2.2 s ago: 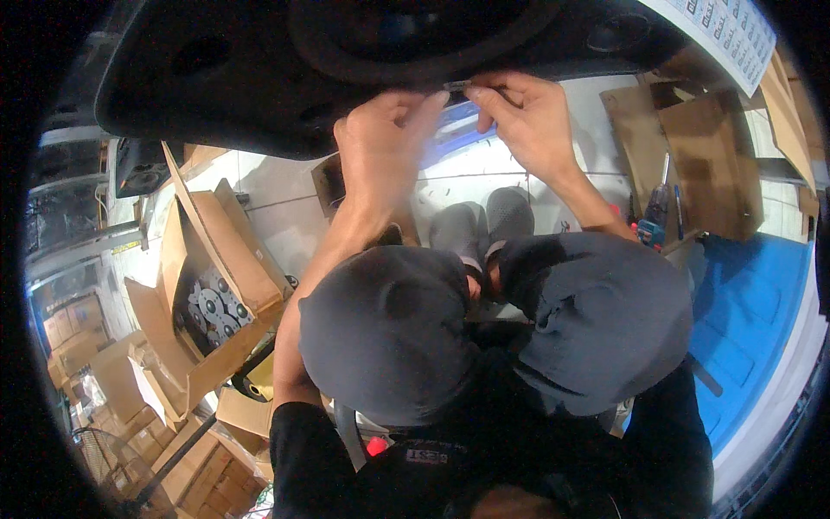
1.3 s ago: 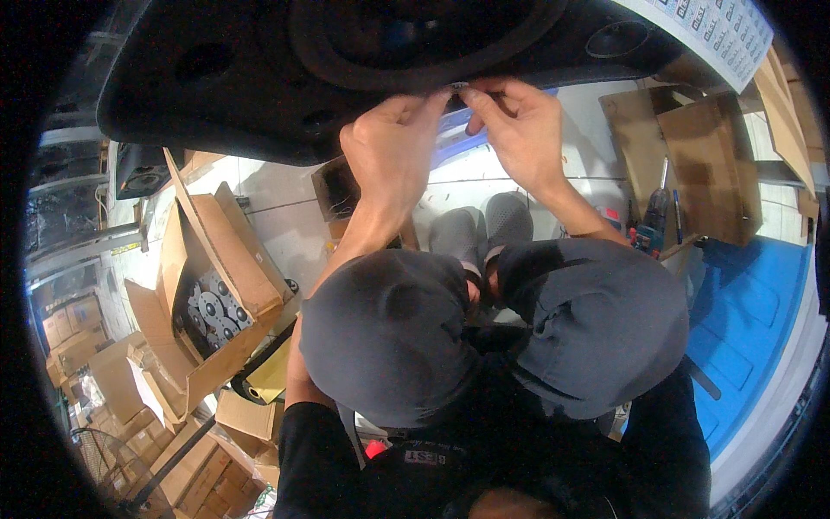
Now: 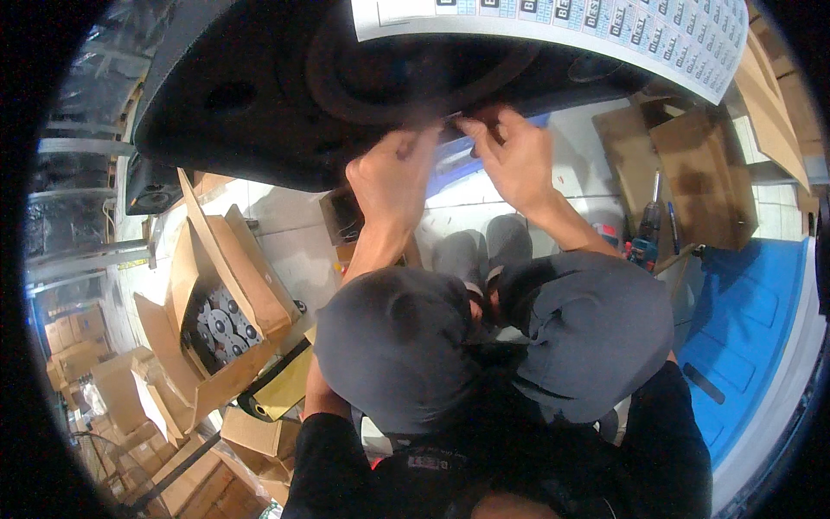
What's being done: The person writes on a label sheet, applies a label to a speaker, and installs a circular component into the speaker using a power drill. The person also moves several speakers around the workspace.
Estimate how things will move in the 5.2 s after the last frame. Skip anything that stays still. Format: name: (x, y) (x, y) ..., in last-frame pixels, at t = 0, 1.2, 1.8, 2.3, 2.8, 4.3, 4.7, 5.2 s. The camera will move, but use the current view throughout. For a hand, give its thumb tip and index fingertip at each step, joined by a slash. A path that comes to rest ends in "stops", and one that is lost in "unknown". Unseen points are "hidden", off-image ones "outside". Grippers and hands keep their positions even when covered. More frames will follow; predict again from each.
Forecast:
white label sheet: (584, 18) (584, 18) outside (760, 303) (754, 264) (721, 162) (737, 178) (743, 185)
left hand: (435, 128)/(415, 138) (419, 142)/(405, 146) (401, 127)/(391, 140) (392, 124)/(387, 135) (392, 126)/(388, 135) (389, 134)/(384, 137) (407, 156)/(401, 154) (423, 236)/(426, 226)
right hand: (471, 124)/(469, 117) (595, 115)/(556, 111) (769, 93)/(752, 68) (783, 337)/(787, 324) (796, 294)/(797, 281) (732, 220)/(732, 228) (758, 206)/(757, 207) unknown

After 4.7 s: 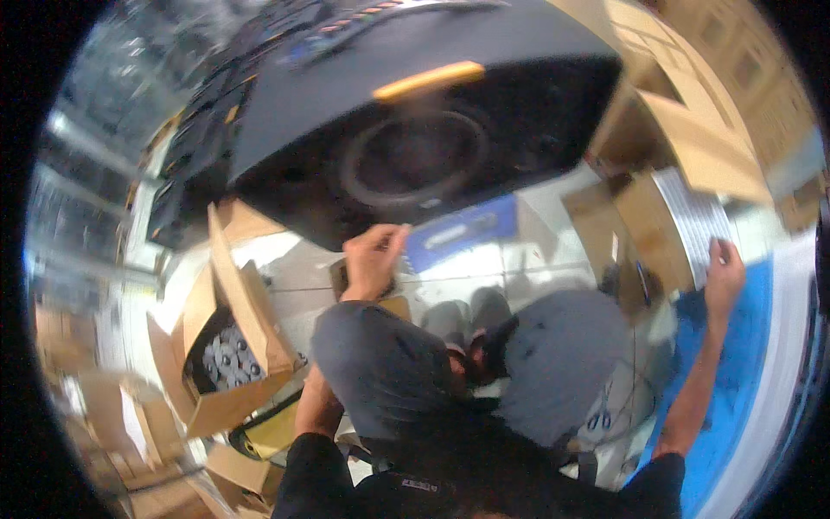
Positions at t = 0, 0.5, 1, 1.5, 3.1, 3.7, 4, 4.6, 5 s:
black speaker with blue control panel: (415, 117) (415, 117) (448, 136) (462, 164) (469, 171) (514, 51) outside outside outside
left hand: (403, 234)/(398, 232) (414, 299)/(417, 292) (345, 372)/(344, 362) outside outside (199, 392)/(215, 406) (168, 358)/(172, 374) (187, 35)/(188, 41) (214, 43)/(212, 51)
right hand: (713, 241)/(714, 242) (431, 36)/outside (437, 100)/(439, 55) (441, 144)/(454, 123) (419, 145)/(452, 137) outside outside outside outside

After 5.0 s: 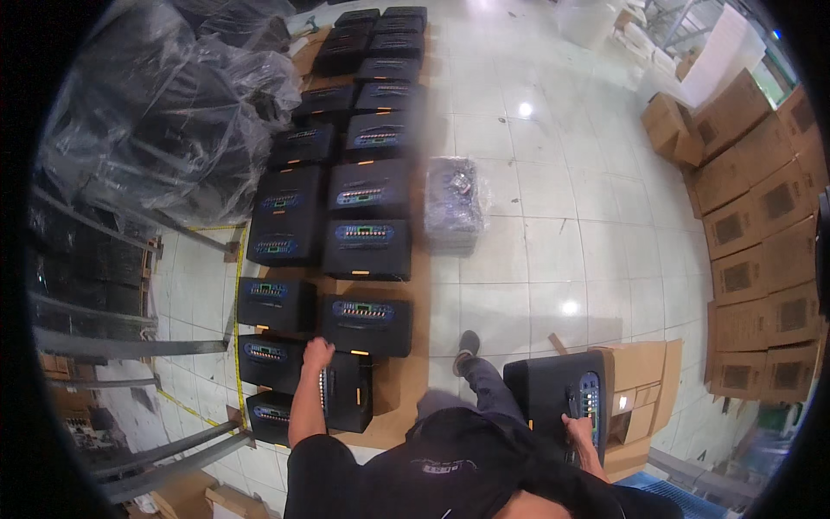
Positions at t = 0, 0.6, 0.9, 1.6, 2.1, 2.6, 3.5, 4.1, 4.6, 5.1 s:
black speaker with blue control panel: (558, 402) (598, 284) (610, 207) (578, 100) (550, 43) (525, 21) outside outside outside outside
black speaker with loose wire: (405, 14) (405, 14) (405, 14) (405, 14) (405, 14) (405, 14) (404, 21) (404, 19) outside outside
left hand: (336, 348)/(328, 347) (390, 256)/(384, 266) (434, 113)/(427, 117) (415, 74)/(408, 79) (424, 13)/(420, 17) (417, 5)/(415, 8) (407, 22)/(405, 27) (405, 21)/(407, 23) outside outside
right hand: (562, 418)/(567, 428) (600, 301)/(604, 310) (614, 226)/(619, 233) (586, 106)/(592, 113) (558, 52)/(563, 55) (532, 25)/(545, 30) outside outside outside outside

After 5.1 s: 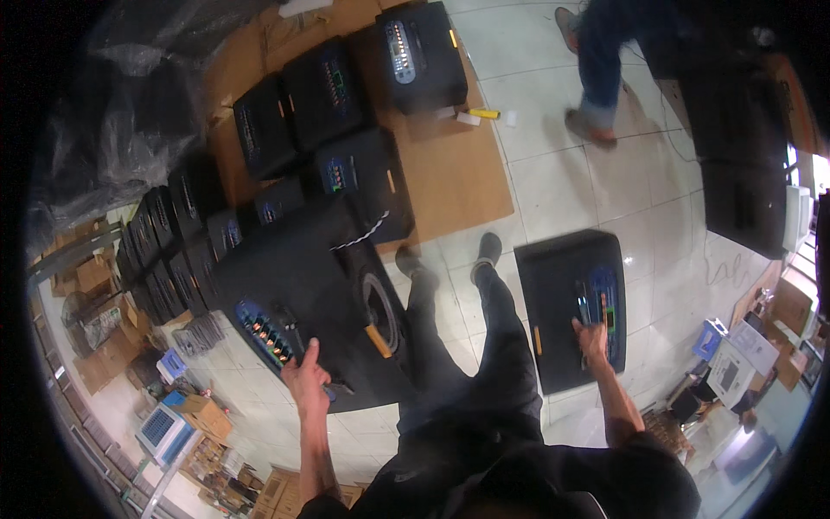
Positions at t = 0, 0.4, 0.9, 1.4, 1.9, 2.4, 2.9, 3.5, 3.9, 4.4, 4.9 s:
black speaker with blue control panel: (573, 311) (535, 230) (492, 190) (470, 188) stops
black speaker with loose wire: (318, 311) (319, 370) (348, 407) (354, 421) (337, 417) (305, 393) (265, 393) (218, 362) (203, 335) (203, 266) (187, 212)
left hand: (311, 341)/(307, 357) (296, 406)/(301, 427) (328, 445)/(341, 447) (332, 459)/(345, 458) (324, 458)/(334, 460) (298, 416)/(310, 431) (268, 396)/(277, 410) (208, 357)/(218, 373) (183, 343)/(187, 361) (170, 279)/(168, 292) (160, 209)/(156, 218)
right hand: (573, 321)/(584, 337) (540, 245)/(561, 243) (508, 212)/(510, 208) (489, 200)/(491, 199) (482, 204)/(485, 198) (532, 268)/(540, 265) (351, 412)/(349, 399) (367, 347)/(377, 344) (352, 301)/(368, 287) (302, 235)/(308, 197) (304, 240)/(314, 201)

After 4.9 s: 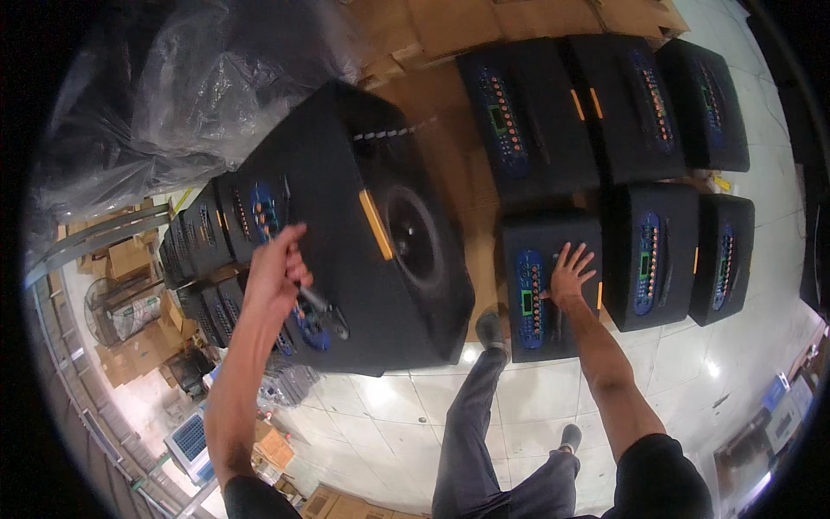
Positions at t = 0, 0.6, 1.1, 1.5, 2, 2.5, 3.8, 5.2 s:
black speaker with loose wire: (350, 234) (373, 131) (405, 146) (410, 148) (413, 147) (417, 145) stops
left hand: (301, 225)/(288, 247) (346, 130)/(336, 143) (392, 134)/(386, 144) (390, 131)/(384, 145) (387, 130)/(382, 140) (400, 152)/(379, 145) (497, 511)/(501, 506) (350, 454)/(354, 450)
right hand: (540, 296)/(571, 246) (540, 299)/(570, 250) (544, 305)/(575, 257) (544, 306)/(573, 261) (539, 303)/(565, 257) (542, 298)/(566, 248) (593, 449)/(609, 441) (527, 497)/(532, 498)

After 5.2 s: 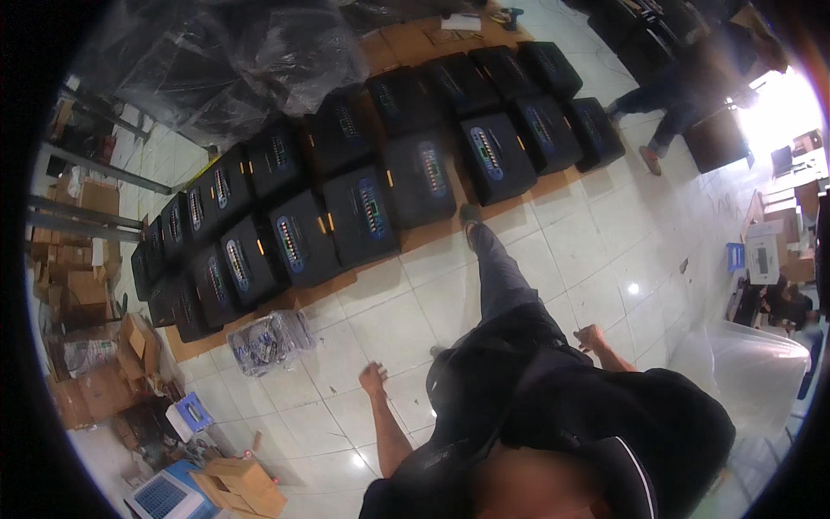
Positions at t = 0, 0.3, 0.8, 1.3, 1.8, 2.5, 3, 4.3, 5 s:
black speaker with loose wire: (406, 101) (406, 101) (406, 101) (400, 100) (399, 88) (442, 46) (377, 273) (181, 454) (145, 438)
left hand: (374, 362)/(376, 361) (387, 235)/(386, 235) (418, 163)/(382, 170) (427, 160)/(389, 170) (427, 153)/(391, 163) (439, 281)/(429, 295) (552, 385)/(560, 390) (298, 518)/(305, 517) (165, 455)/(178, 460)
right hand: (572, 333)/(577, 339) (525, 219)/(531, 221) (399, 106)/(410, 104) (398, 97)/(400, 100) (398, 77)/(399, 78) (455, 40)/(454, 34) (386, 209)/(392, 184) (175, 448)/(172, 437) (143, 429)/(141, 421)

